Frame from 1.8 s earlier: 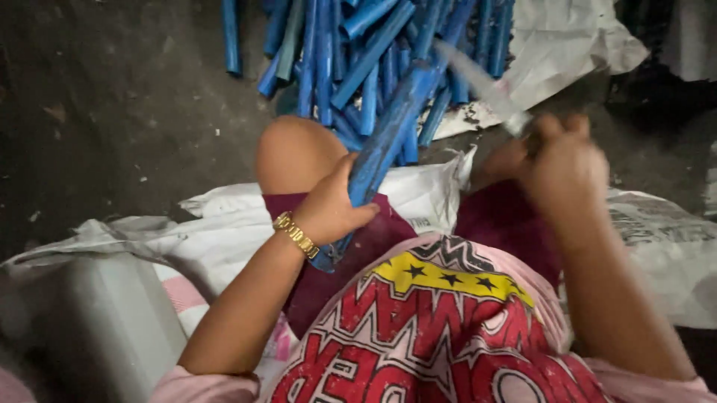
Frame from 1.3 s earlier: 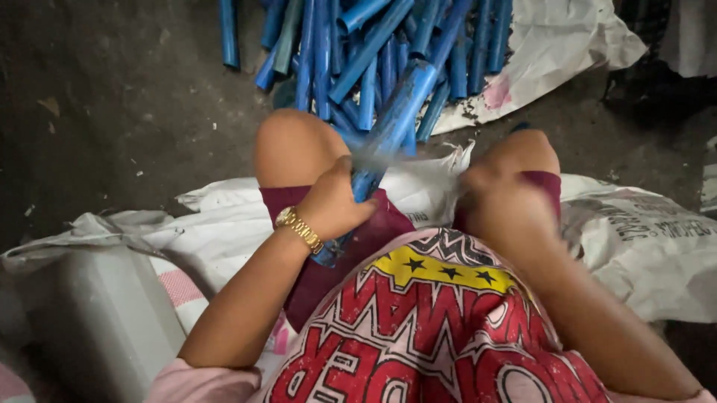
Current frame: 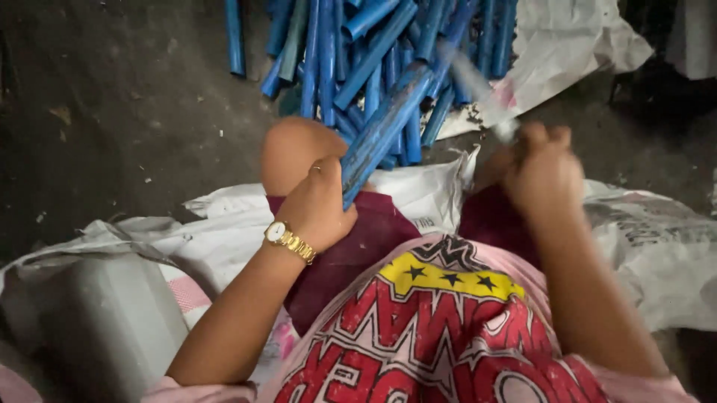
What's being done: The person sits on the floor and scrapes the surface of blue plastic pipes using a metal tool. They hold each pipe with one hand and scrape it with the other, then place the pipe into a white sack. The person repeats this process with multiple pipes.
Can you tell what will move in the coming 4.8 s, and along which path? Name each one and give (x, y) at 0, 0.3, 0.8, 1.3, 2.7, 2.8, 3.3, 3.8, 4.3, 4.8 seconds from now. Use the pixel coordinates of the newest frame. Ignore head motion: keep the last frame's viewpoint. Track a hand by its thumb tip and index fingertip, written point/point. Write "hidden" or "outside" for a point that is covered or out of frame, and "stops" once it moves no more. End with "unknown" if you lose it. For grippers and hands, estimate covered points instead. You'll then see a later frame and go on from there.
thick blue plastic pipe: (370, 151) (365, 152) (344, 161) (358, 152) (376, 167) (380, 170) (381, 167) (385, 177) (394, 120) (417, 79)
large metal knife: (487, 103) (467, 122) (451, 114) (487, 105) (424, 162) (419, 171) (504, 128) (548, 141) (542, 113) (567, 131)
left hand: (351, 204)/(332, 167) (362, 200)/(332, 164) (336, 211)/(341, 171) (351, 210)/(340, 157) (351, 188)/(348, 165) (352, 195)/(348, 171) (350, 221)/(343, 174) (356, 201)/(361, 171) (360, 62)/(392, 47) (439, 134)/(418, 103)
right hand: (511, 168)/(523, 145) (508, 160)/(514, 148) (492, 166)/(490, 147) (497, 156)/(511, 136) (477, 215)/(475, 188) (470, 220)/(468, 190) (524, 185)/(543, 165) (563, 181)/(578, 171) (497, 190)/(479, 154) (546, 148)/(557, 130)

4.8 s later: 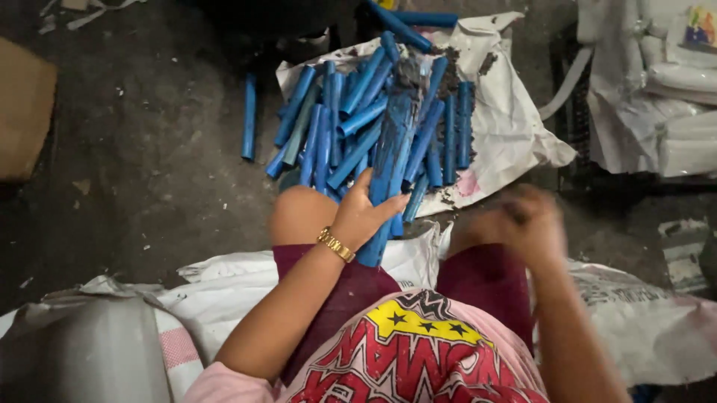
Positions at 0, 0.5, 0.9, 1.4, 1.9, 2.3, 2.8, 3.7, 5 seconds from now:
thick blue plastic pipe: (392, 159) (398, 179) (369, 154) (387, 165) (404, 190) (395, 216) (376, 214) (405, 236) (394, 219)
large metal knife: (510, 201) (552, 223) (576, 235) (544, 215) (507, 192) (443, 183) (409, 172) (457, 164) (468, 171)
left hand: (409, 197)/(393, 176) (393, 212)/(387, 178) (376, 190)/(379, 192) (404, 192)/(387, 175) (417, 218)/(409, 203) (406, 249)/(399, 234) (396, 223)/(393, 227) (414, 264)/(404, 240) (407, 252)/(394, 236)
right hand: (496, 214)/(502, 201) (527, 247)/(528, 261) (543, 249)/(552, 256) (528, 245)/(532, 241) (514, 225)/(524, 215) (484, 207)/(479, 198) (442, 180)/(438, 186) (477, 196)/(483, 197) (486, 203)/(490, 199)

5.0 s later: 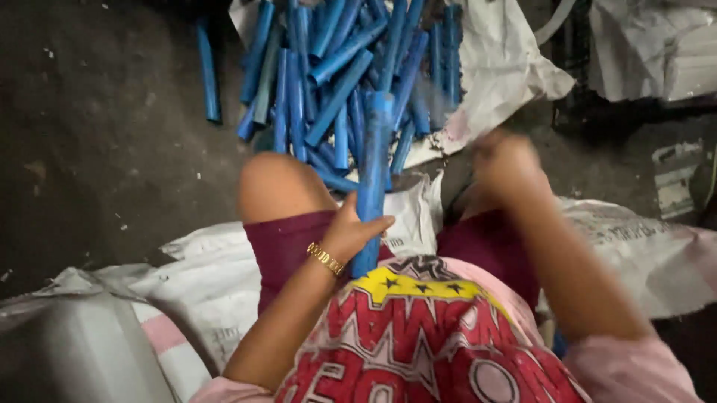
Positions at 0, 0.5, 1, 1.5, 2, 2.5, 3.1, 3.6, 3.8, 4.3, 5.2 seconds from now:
thick blue plastic pipe: (373, 185) (379, 179) (371, 160) (367, 179) (370, 168) (375, 170) (377, 175) (369, 182) (368, 190) (360, 184) (362, 190)
large metal knife: (454, 121) (408, 161) (381, 202) (375, 218) (379, 197) (417, 142) (521, 87) (409, 135) (410, 143) (408, 131) (436, 116)
left hand: (390, 220)/(375, 202) (391, 220)/(378, 194) (376, 224)/(364, 179) (370, 226)/(365, 171) (380, 209)/(371, 161) (379, 220)/(361, 171) (369, 218)/(350, 175) (381, 207)/(364, 163) (379, 215)/(361, 175) (368, 209)/(348, 178) (367, 220)/(349, 176)
right hand: (474, 157)/(479, 150) (451, 200)/(466, 191) (427, 232)/(428, 204) (411, 242)/(416, 220) (422, 223)/(426, 209) (464, 180)/(469, 172) (498, 112)/(505, 117) (438, 174)/(452, 112) (449, 173)/(450, 168) (450, 173)/(457, 169) (445, 178)/(450, 175)

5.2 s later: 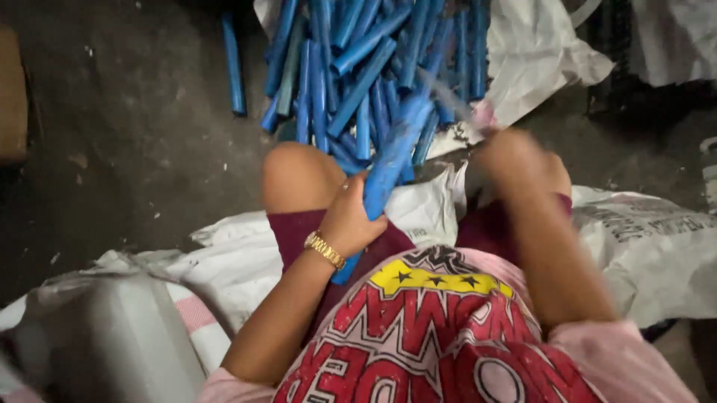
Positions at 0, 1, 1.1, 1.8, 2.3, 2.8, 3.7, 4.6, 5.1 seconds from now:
thick blue plastic pipe: (382, 185) (384, 181) (377, 184) (384, 181) (380, 173) (358, 174) (366, 185) (368, 179) (355, 181)
large metal knife: (459, 109) (479, 105) (468, 104) (473, 104) (463, 91) (476, 94) (458, 94) (440, 97) (442, 115)
left hand: (387, 214)/(370, 170) (386, 219)/(373, 164) (382, 216)/(364, 165) (389, 224)/(368, 166) (387, 221)/(361, 166) (363, 218)/(346, 168) (374, 224)/(353, 169) (383, 225)/(356, 161) (353, 225)/(360, 183)
right hand: (468, 173)/(473, 169) (511, 145)/(512, 135) (493, 163)/(499, 143) (508, 156)/(518, 149) (494, 148)/(501, 132) (492, 153)/(497, 137) (493, 142)/(502, 122) (484, 155)/(499, 127) (493, 173)/(481, 151)

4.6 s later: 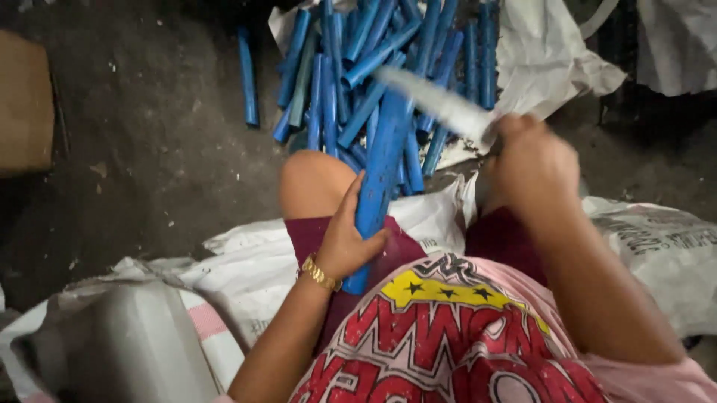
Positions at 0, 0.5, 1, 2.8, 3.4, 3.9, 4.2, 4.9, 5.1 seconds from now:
thick blue plastic pipe: (376, 188) (364, 190) (362, 159) (496, 40) stops
large metal knife: (448, 109) (451, 126) (646, 128) hidden outside outside (425, 167) (374, 210) (435, 91)
grimy blue plastic pipe: hidden hidden hidden hidden outside (517, 124) (403, 152) (376, 175) (381, 164)
left hand: (391, 234)/(365, 171) (362, 234)/(369, 192) (381, 196)/(364, 141) (351, 188)/(363, 171) (587, 232)/(599, 214) (499, 126)/(511, 127) (412, 194)/(405, 172) (388, 206)/(379, 171) (385, 215)/(373, 169)
right hand: (493, 166)/(508, 138) (502, 183)/(489, 161) (630, 174)/(620, 156) (656, 298)/(660, 284) outside (592, 186)/(588, 165) (469, 199)/(460, 177) (430, 209)/(430, 202) (471, 135)/(476, 133)

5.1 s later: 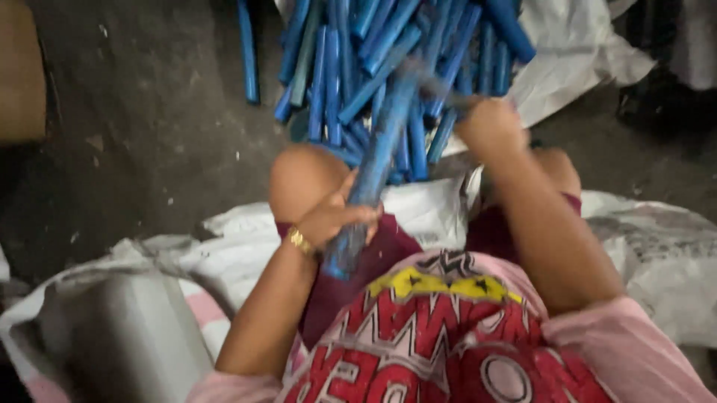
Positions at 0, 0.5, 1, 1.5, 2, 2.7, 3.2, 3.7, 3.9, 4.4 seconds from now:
large metal knife: (437, 90) (483, 55) (475, 92) (455, 101) (452, 118) (373, 203) (409, 158) (443, 115) (446, 118) (388, 194)
grimy blue plastic pipe: (375, 168) (378, 162) (378, 185) (384, 187) (378, 166) (370, 159) (372, 174) (376, 175) (375, 175) (386, 165)
left hand: (377, 221)/(368, 171) (363, 222)/(370, 182) (383, 224)/(365, 172) (394, 235)/(382, 177) (385, 218)/(373, 179) (370, 229)/(367, 178) (366, 228)/(370, 188) (377, 231)/(369, 187) (381, 227)/(373, 184) (385, 226)/(368, 180)
right hand: (472, 138)/(477, 135) (496, 115)/(505, 118) (500, 143)/(507, 138) (489, 155)/(504, 147) (482, 172)/(483, 163) (423, 220)/(424, 203) (443, 180)/(445, 170) (484, 162)/(487, 161) (480, 170)/(490, 165) (438, 212)/(440, 202)

